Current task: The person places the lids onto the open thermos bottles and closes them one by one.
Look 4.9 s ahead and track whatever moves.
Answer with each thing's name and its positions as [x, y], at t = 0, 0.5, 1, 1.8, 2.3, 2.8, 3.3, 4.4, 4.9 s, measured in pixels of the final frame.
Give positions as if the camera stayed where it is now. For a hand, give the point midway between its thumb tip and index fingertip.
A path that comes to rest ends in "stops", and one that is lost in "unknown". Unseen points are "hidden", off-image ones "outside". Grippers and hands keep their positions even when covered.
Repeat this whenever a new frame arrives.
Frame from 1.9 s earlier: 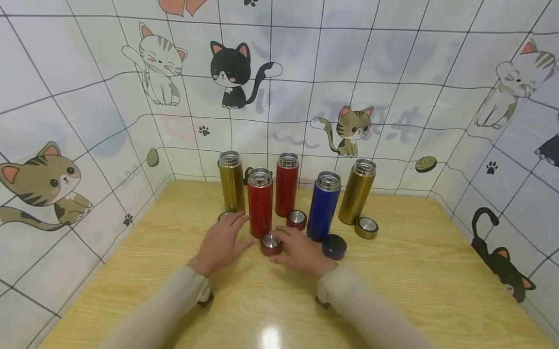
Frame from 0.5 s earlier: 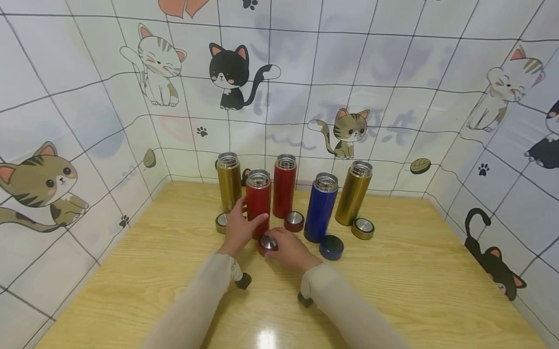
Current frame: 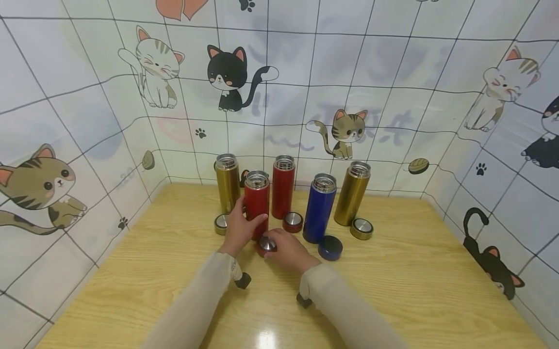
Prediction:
red lid with steel top: [266, 245] [270, 246] [274, 240] [276, 231] [277, 226] [279, 220] [279, 217] [278, 210] [279, 204]
right hand: [267, 247] [269, 246] [273, 240] [274, 231] [277, 225] [278, 219] [279, 215] [281, 209] [282, 204]

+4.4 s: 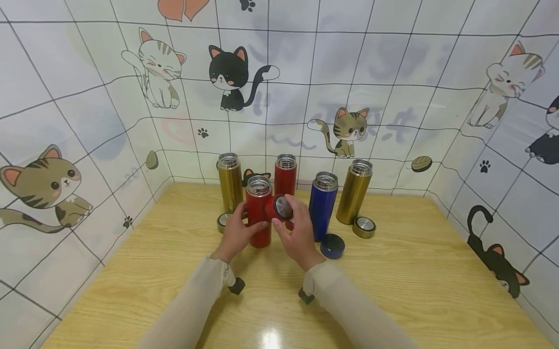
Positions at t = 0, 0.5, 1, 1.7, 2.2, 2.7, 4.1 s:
red lid with steel top: [279, 208] [280, 202] [278, 194] [277, 190] [271, 184] [264, 182] [257, 183]
right hand: [282, 207] [284, 202] [282, 193] [279, 189] [271, 184] [264, 180] [255, 182]

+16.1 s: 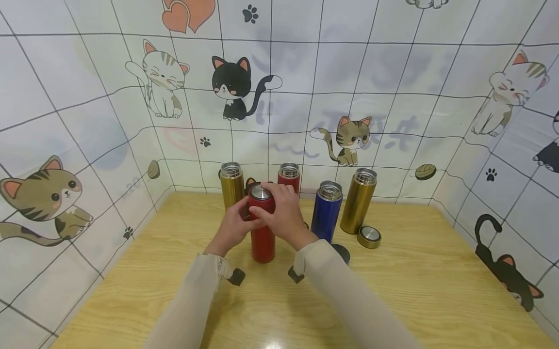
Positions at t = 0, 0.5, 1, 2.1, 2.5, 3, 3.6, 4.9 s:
red thermos bottle: [262, 230] [263, 230] [262, 231] [262, 232] [256, 233] [251, 234] [240, 236] [222, 239]
red lid with steel top: [261, 196] [262, 196] [261, 198] [261, 197] [255, 198] [248, 200] [237, 202] [217, 204]
left hand: [268, 208] [268, 210] [267, 209] [267, 209] [261, 210] [255, 211] [243, 212] [226, 216]
right hand: [260, 196] [260, 197] [259, 198] [261, 199] [264, 201] [266, 208] [267, 216] [262, 231]

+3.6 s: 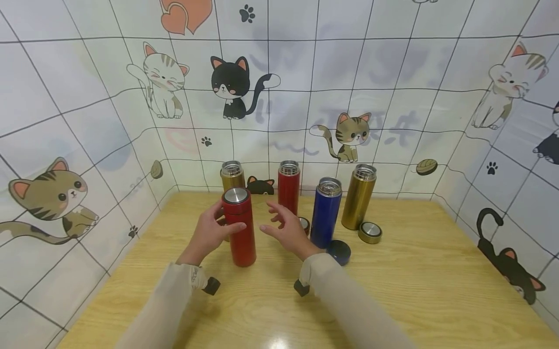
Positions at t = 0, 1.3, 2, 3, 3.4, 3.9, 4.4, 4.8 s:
red thermos bottle: [240, 233] [222, 235] [212, 234] [199, 232] [195, 229] [192, 228] stops
red lid with steel top: [237, 200] [217, 202] [206, 202] [193, 200] [187, 198] [183, 196] stops
left hand: [243, 210] [226, 213] [216, 213] [202, 212] [196, 209] [193, 207] [191, 205] [183, 200]
right hand: [266, 213] [262, 228] [258, 233] [243, 238] [234, 240] [231, 240] [235, 241] [238, 243]

